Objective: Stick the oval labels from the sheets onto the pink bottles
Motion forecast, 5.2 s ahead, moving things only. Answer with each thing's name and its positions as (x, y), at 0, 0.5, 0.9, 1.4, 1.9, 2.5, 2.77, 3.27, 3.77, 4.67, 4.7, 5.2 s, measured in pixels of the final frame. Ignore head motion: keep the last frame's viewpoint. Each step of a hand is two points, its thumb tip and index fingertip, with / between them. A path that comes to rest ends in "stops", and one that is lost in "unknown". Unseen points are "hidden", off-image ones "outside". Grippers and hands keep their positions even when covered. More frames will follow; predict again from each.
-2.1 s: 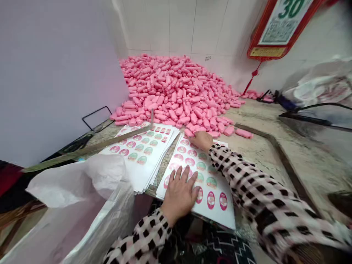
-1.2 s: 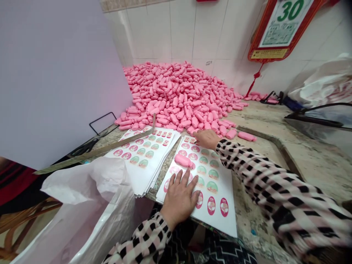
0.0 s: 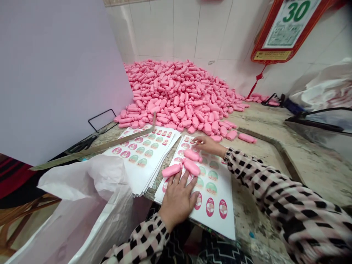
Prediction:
pink plastic bottle: hidden (207, 139) (204, 160) stops
right hand: (194, 147)/(193, 142) (207, 145)/(207, 141) (205, 129)/(210, 124) (205, 130)/(208, 125) (205, 138)/(204, 134) (206, 135)/(206, 131) (203, 137)/(204, 133) (211, 129)/(215, 127) (208, 134)/(213, 129) (217, 134)/(218, 132) (221, 133)/(222, 131) (220, 131)/(228, 129)

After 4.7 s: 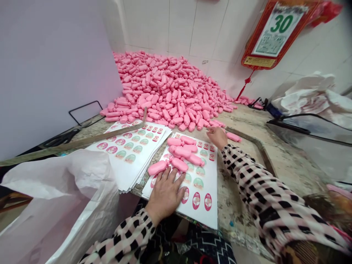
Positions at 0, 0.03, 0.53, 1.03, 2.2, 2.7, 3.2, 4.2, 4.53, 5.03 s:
pink plastic bottle: (233, 136) (233, 136) (233, 136) (233, 136) (230, 138) (223, 147) (216, 209) (198, 242) (213, 232) (212, 234)
left hand: (185, 188)/(185, 174) (185, 188)/(185, 174) (186, 188)/(185, 174) (186, 188)/(185, 174) (185, 188)/(185, 174) (184, 190)/(185, 177) (192, 191)/(190, 174) (207, 234)/(203, 228) (207, 230)/(213, 213) (204, 235)/(214, 213)
right hand: (207, 133)/(208, 131) (211, 132)/(212, 130) (210, 130)/(218, 128) (212, 133)/(218, 131) (231, 140)/(231, 141) (219, 147)/(219, 146) (212, 196)/(206, 190) (224, 211)/(218, 203) (222, 201)/(219, 201) (221, 201)/(219, 202)

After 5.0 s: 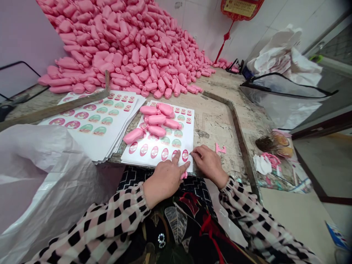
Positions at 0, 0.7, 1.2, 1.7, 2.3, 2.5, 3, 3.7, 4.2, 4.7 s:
pink plastic bottle: (184, 175) (185, 176) (185, 176) (183, 173) (167, 163) (167, 164) (167, 164) (179, 169) (224, 190) hidden
pink oval label: (185, 155) (185, 155) (185, 156) (179, 159) (169, 164) (168, 164) (168, 164) (180, 172) (222, 193) hidden
left hand: (181, 179)/(189, 163) (181, 176)/(191, 160) (180, 176)/(191, 161) (186, 175)/(190, 160) (160, 145)/(175, 153) (161, 146)/(175, 153) (160, 145)/(174, 153) (182, 159)/(185, 160) (192, 171)/(196, 172) (192, 177)/(196, 179)

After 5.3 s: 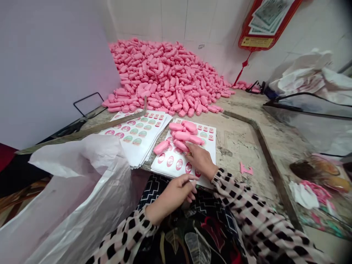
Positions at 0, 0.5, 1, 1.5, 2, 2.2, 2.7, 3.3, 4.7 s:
pink plastic bottle: (181, 146) (182, 173) (197, 192) (198, 191) (199, 192) (199, 192) (190, 185) (186, 181) (196, 190)
pink oval label: (189, 168) (189, 168) (189, 168) (189, 168) (198, 170) (197, 170) (205, 168) (187, 182) (195, 192)
left hand: (196, 181)/(199, 179) (190, 170)/(189, 167) (192, 195)/(202, 181) (194, 194)/(205, 179) (195, 194)/(206, 177) (196, 194)/(206, 178) (194, 176)/(199, 173) (182, 165)/(196, 170) (204, 188)/(203, 179)
right hand: (187, 155)/(184, 146) (209, 175)/(205, 173) (209, 169)/(209, 171) (208, 172)/(207, 174) (202, 169)/(207, 173) (202, 166)/(206, 171) (212, 168)/(215, 172) (194, 182)/(197, 185) (201, 181)/(199, 186)

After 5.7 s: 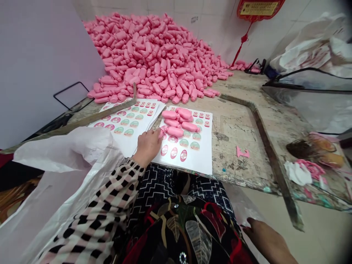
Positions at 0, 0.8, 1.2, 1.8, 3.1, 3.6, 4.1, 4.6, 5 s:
pink plastic bottle: (162, 133) (183, 176) (183, 176) (183, 177) (166, 167) (171, 167) (171, 168) (178, 171) (205, 176)
pink oval label: (184, 155) (184, 155) (184, 155) (183, 155) (176, 159) (170, 168) (170, 169) (177, 173) (205, 179)
left hand: (160, 138)/(160, 130) (181, 179)/(188, 165) (183, 178)/(189, 163) (184, 177)/(190, 160) (162, 150)/(175, 153) (169, 150)/(181, 153) (168, 151)/(181, 154) (175, 157)/(185, 156) (195, 193)/(193, 165)
right hand: (246, 223)/(244, 224) (193, 152)/(194, 152) (192, 153)/(193, 154) (189, 155)/(191, 159) (183, 156)/(189, 160) (178, 166)/(181, 169) (177, 168)/(181, 170) (180, 164)/(182, 164) (210, 176)/(211, 170)

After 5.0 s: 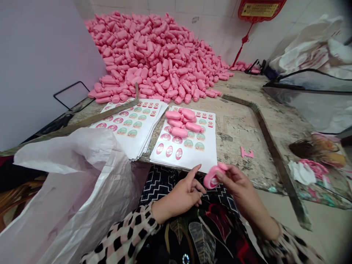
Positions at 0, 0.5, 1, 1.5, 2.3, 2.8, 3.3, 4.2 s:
left hand: (203, 194)/(199, 166) (201, 189)/(205, 177) (190, 187)/(194, 176) (175, 163)/(176, 159) (178, 177)/(184, 161) stops
right hand: (219, 177)/(218, 171) (240, 197)/(237, 193) (181, 138)/(179, 132) (187, 167)/(183, 164) (187, 152)/(187, 153) stops

